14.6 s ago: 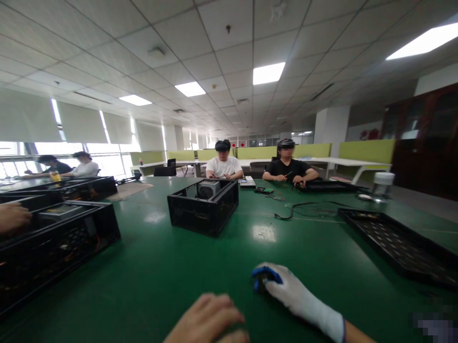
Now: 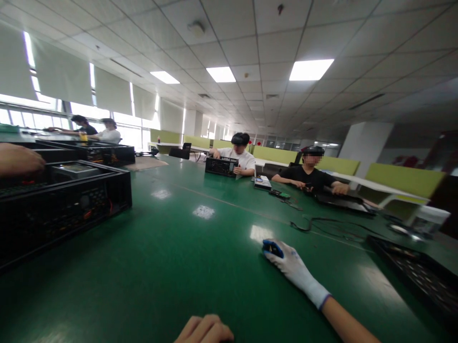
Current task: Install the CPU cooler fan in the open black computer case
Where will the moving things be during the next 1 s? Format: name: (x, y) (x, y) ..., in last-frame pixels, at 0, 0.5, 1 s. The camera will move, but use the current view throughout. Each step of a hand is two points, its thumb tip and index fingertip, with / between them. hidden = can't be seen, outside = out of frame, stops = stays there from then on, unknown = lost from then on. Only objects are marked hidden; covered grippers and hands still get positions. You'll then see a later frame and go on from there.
small screwdriver: (271, 249) (271, 248) (280, 243)
right hand: (266, 251)/(265, 244) (266, 252)/(265, 243) (277, 244)/(272, 236)

